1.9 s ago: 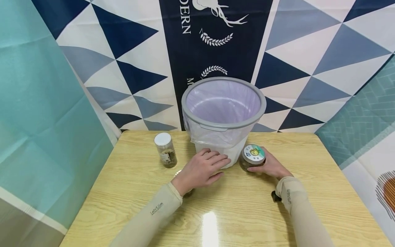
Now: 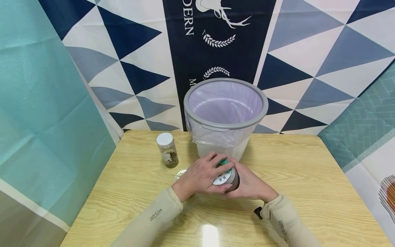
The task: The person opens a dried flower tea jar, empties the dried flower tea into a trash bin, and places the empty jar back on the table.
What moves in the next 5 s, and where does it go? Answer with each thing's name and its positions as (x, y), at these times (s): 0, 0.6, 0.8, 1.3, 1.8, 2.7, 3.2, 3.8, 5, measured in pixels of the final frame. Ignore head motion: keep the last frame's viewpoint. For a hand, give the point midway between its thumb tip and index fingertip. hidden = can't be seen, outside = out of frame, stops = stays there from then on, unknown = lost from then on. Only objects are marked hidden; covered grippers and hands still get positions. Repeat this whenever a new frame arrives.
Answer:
left hand: (239, 176) (239, 173) (237, 167) (239, 174) (238, 171) (233, 170) (236, 174) (234, 169) (235, 175)

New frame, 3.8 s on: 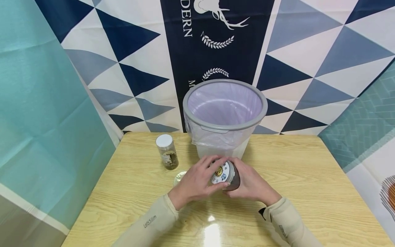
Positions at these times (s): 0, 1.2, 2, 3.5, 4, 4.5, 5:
left hand: (234, 171) (235, 176) (235, 174) (236, 178) (237, 176) (236, 177) (238, 179)

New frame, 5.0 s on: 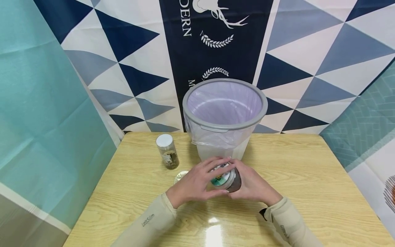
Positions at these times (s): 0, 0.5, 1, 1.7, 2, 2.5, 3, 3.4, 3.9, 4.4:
jar lid with green and white label: (221, 175) (219, 175) (220, 174) (219, 175) (219, 174) (220, 174) (219, 174) (219, 174) (218, 174) (212, 174)
left hand: (238, 179) (238, 176) (236, 179) (236, 176) (236, 177) (238, 177) (235, 175) (236, 175) (235, 173) (228, 173)

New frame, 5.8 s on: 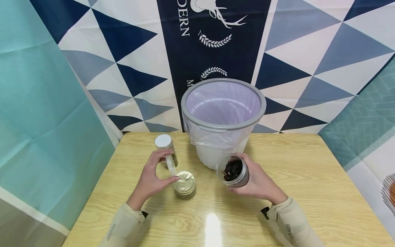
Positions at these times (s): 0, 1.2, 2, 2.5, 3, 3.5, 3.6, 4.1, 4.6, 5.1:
short clear plastic tea jar: (233, 172) (236, 171) (239, 170) (242, 168) (259, 149) (267, 108) (265, 101) (254, 81) (250, 82) (247, 79)
jar lid with green and white label: (171, 166) (154, 176) (155, 182) (156, 183) (161, 180) stops
dark dried flower tea: (233, 170) (235, 169) (238, 168) (241, 167) (259, 148) (267, 108) (265, 101) (257, 84) (254, 86) (251, 83)
left hand: (182, 165) (160, 173) (161, 181) (159, 171) (167, 123) (188, 97) (190, 94) (195, 93) (194, 97) (196, 99)
right hand: (237, 172) (238, 171) (241, 171) (243, 169) (258, 151) (266, 111) (264, 104) (257, 86) (253, 87) (253, 81)

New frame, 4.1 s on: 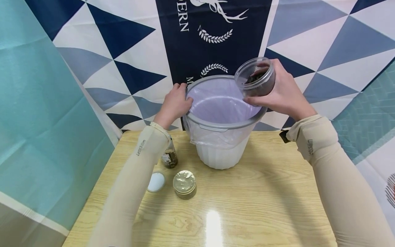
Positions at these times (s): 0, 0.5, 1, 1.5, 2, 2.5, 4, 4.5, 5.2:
short clear plastic tea jar: (256, 78) (251, 79) (248, 75) (244, 78) (244, 80) (243, 79) (245, 65) stops
dark dried flower tea: (259, 80) (255, 83) (253, 79) (248, 81) (246, 83) (244, 82) (247, 69) (243, 71) (250, 70)
right hand: (259, 83) (255, 83) (255, 78) (252, 81) (251, 82) (251, 80) (254, 63) (255, 62) (257, 60)

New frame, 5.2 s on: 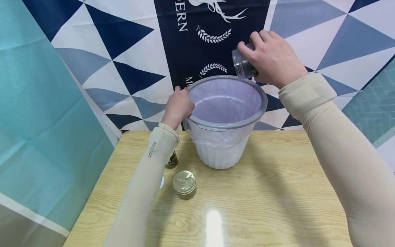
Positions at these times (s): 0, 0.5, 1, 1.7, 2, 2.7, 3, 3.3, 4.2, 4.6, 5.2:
right hand: (256, 60) (254, 56) (253, 52) (253, 53) (254, 53) (252, 50) (252, 50) (251, 49) (251, 47) (252, 48) (253, 50)

